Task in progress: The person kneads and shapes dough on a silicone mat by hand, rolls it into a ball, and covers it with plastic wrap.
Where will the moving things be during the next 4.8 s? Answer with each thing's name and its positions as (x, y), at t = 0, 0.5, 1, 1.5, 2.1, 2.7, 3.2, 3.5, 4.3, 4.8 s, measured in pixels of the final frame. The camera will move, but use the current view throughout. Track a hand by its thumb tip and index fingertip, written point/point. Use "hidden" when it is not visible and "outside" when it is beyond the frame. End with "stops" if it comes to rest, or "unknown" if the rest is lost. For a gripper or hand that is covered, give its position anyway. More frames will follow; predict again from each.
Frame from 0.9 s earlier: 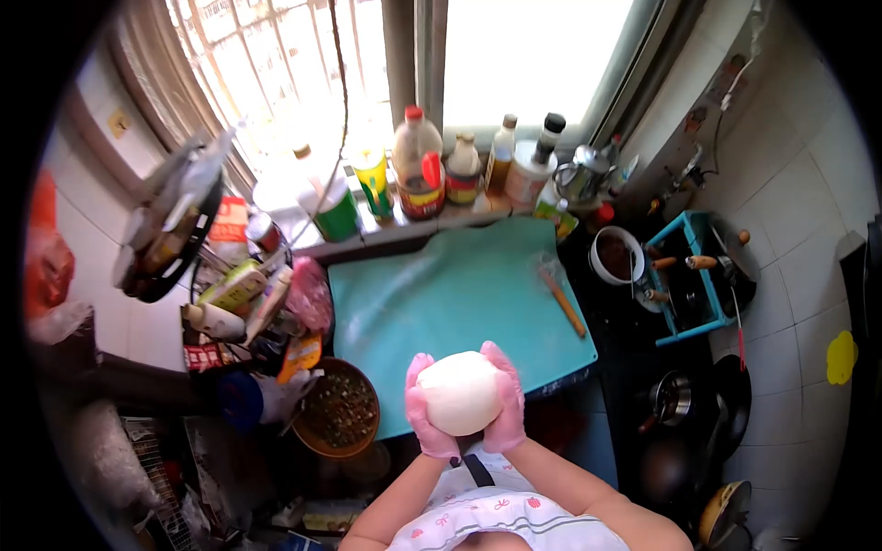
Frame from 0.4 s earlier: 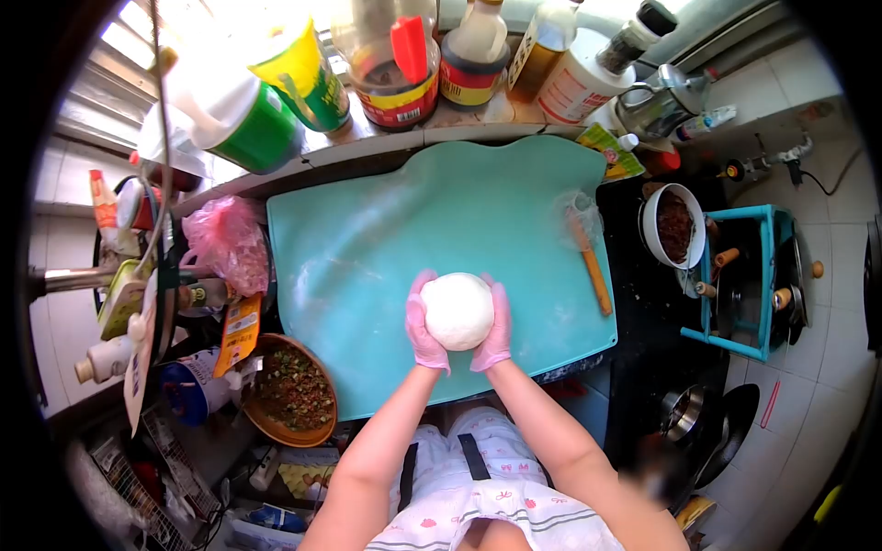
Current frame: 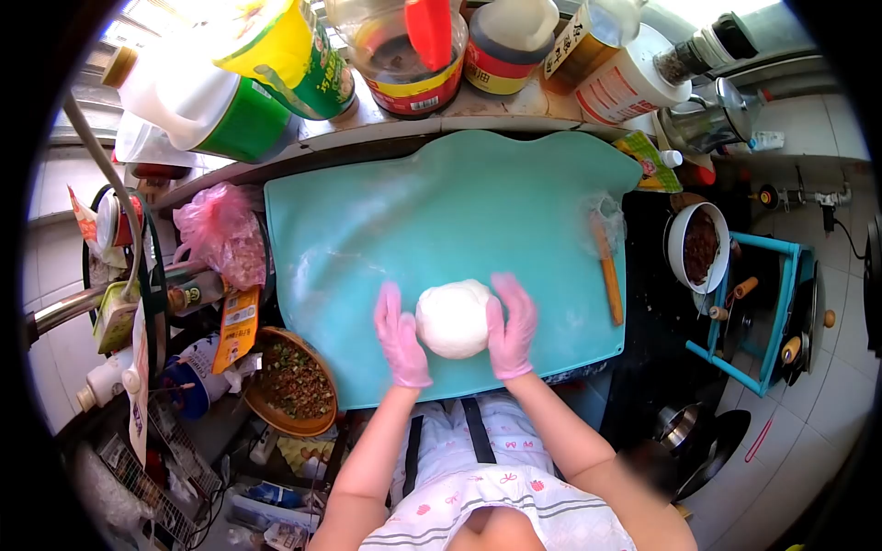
white dough ball: (453, 318) (454, 296) (454, 300) stops
clear plastic wrap: (601, 225) (601, 225) (601, 225) (601, 225) (595, 220) (550, 480) (498, 542) outside (459, 480) (458, 363)
left hand: (409, 319)/(397, 288) (454, 294)/(451, 268) (445, 312)/(433, 274) (437, 280)/(435, 260) (502, 305)/(496, 272) (557, 506)/(564, 472) outside outside outside/(340, 547) (391, 433)/(378, 378)
right hand: (485, 309)/(490, 284) (454, 289)/(464, 261) (466, 303)/(466, 271) (493, 283)/(498, 258) (601, 220)/(608, 224) (585, 518)/(588, 511) outside outside outside/(555, 532) (507, 447)/(539, 368)

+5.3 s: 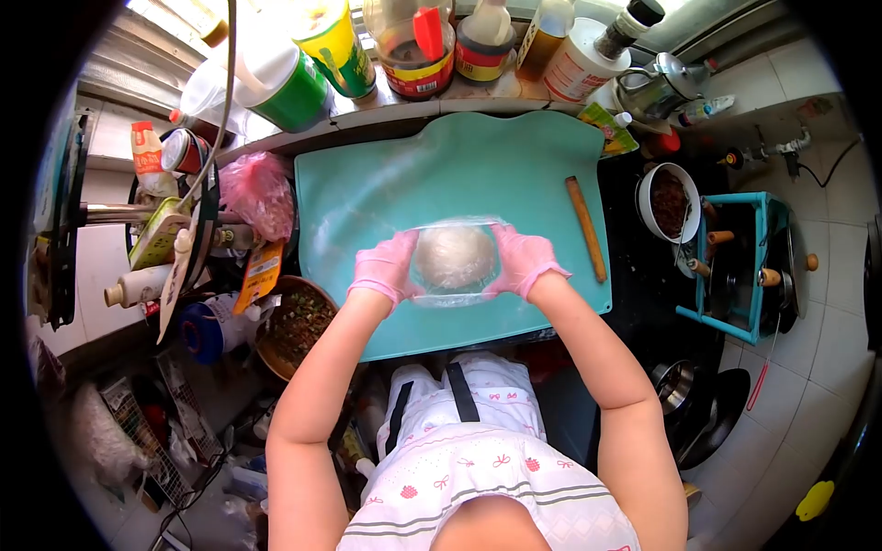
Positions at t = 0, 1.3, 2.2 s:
left hand: (417, 291)/(414, 232) (424, 291)/(417, 230) (422, 279)/(425, 218)
right hand: (491, 297)/(498, 222) (480, 286)/(483, 222) (487, 228)/(488, 224)

